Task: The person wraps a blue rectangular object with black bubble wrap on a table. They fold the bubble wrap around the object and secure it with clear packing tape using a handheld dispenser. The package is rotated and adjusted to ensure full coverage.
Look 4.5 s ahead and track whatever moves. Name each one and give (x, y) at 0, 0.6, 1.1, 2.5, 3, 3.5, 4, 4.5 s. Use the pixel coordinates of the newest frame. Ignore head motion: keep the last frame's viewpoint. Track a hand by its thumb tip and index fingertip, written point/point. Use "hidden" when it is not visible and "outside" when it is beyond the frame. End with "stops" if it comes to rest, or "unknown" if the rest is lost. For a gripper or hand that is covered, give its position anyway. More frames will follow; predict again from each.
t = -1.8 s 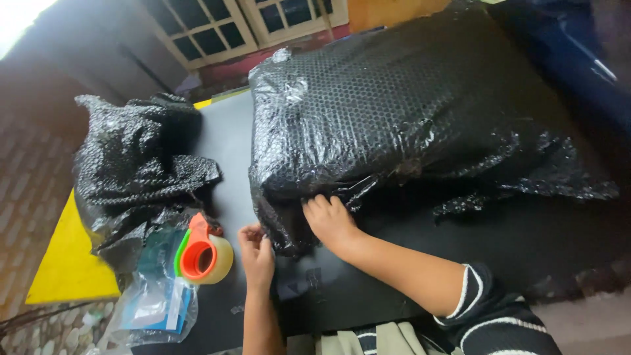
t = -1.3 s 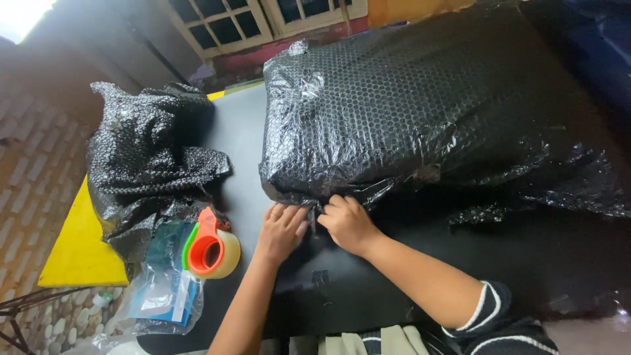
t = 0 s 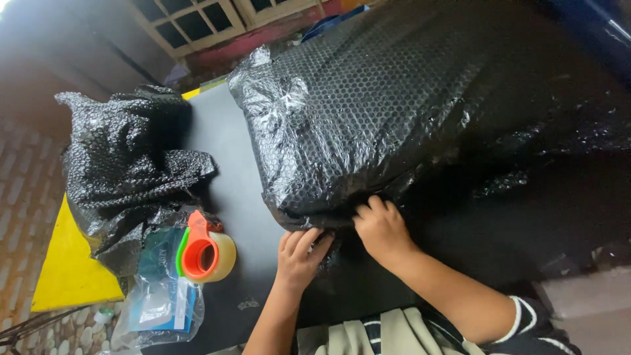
black bubble-wrapped package: (399, 106) (402, 105) (399, 108) (399, 110) (394, 108) (386, 113) (383, 118) (392, 112)
clear tape strip: hidden hidden hidden hidden hidden hidden outside (357, 244)
left hand: (325, 236)/(331, 237) (325, 213)/(329, 205) (327, 220)/(329, 214) (328, 219)/(323, 217) (330, 219)/(335, 216) (352, 234)/(329, 214) (360, 233)/(329, 211) (348, 245)/(328, 214)
right hand: (363, 219)/(362, 227) (350, 216)/(352, 223) (339, 215)/(334, 215) (421, 212)/(417, 209) unknown

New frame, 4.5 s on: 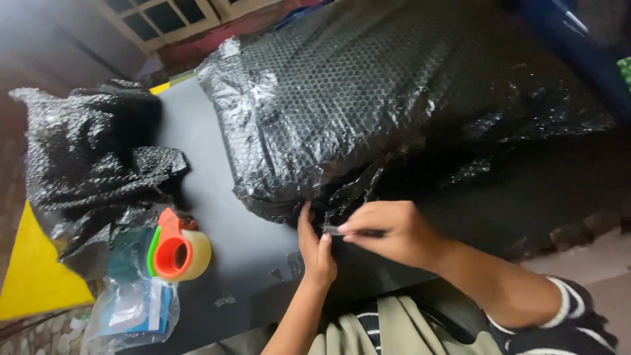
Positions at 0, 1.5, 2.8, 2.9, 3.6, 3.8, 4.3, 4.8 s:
black bubble-wrapped package: (367, 101) (356, 91) (354, 94) (354, 94) (344, 88) (343, 88) (345, 85) (349, 86)
clear tape strip: (332, 230) (310, 197) hidden hidden hidden hidden hidden hidden
left hand: (327, 234)/(307, 204) (311, 222)/(305, 197) (304, 207)/(303, 195) (302, 208)/(300, 193) (255, 187)/(245, 166) (278, 192)/(263, 185) (290, 185)/(298, 169) (300, 181)/(302, 169)
right hand: (342, 235)/(339, 235) (315, 213)/(314, 212) (310, 202)/(306, 192) (312, 197)/(308, 189) (408, 161)/(417, 143) unknown

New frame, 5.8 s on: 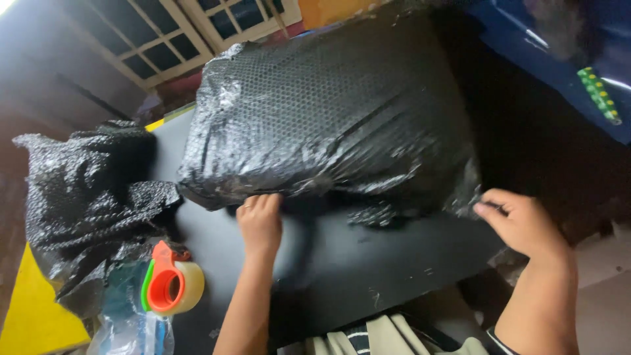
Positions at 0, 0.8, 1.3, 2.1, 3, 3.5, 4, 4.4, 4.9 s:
left hand: (274, 214)/(277, 206) (388, 218)/(396, 207) (393, 221)/(394, 219) (390, 194)/(395, 184) (381, 225)/(383, 203) (360, 227)/(358, 212) (366, 213)/(366, 196) (353, 215)/(364, 210) (359, 210)/(359, 201)
right hand: (479, 207)/(480, 217) (438, 221)/(421, 199) (432, 225)/(407, 200) (414, 210)/(417, 223) (401, 223)/(393, 191) (407, 220)/(392, 194) stops

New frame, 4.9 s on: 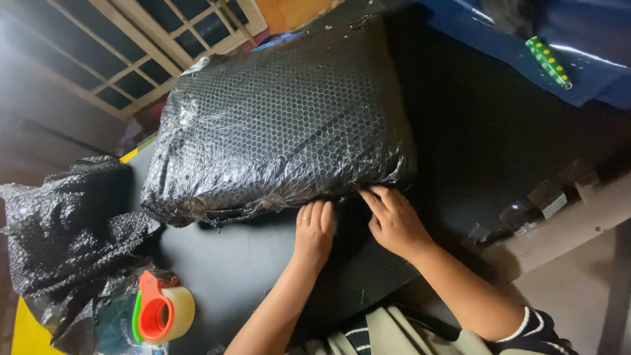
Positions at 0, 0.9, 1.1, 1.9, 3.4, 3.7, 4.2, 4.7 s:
left hand: (332, 211)/(329, 202) (335, 211)/(338, 210) (344, 212)/(341, 202) (343, 198)/(339, 200) (375, 227)/(373, 197) (384, 215)/(375, 188) (400, 220)/(376, 190) (414, 224)/(389, 189)
right hand: (376, 213)/(356, 188) (371, 204)/(367, 204) (370, 205)/(371, 209) (369, 207)/(362, 204) (377, 190)/(391, 202) (379, 190)/(396, 205) (621, 184)/(617, 188) (580, 176)/(580, 178)

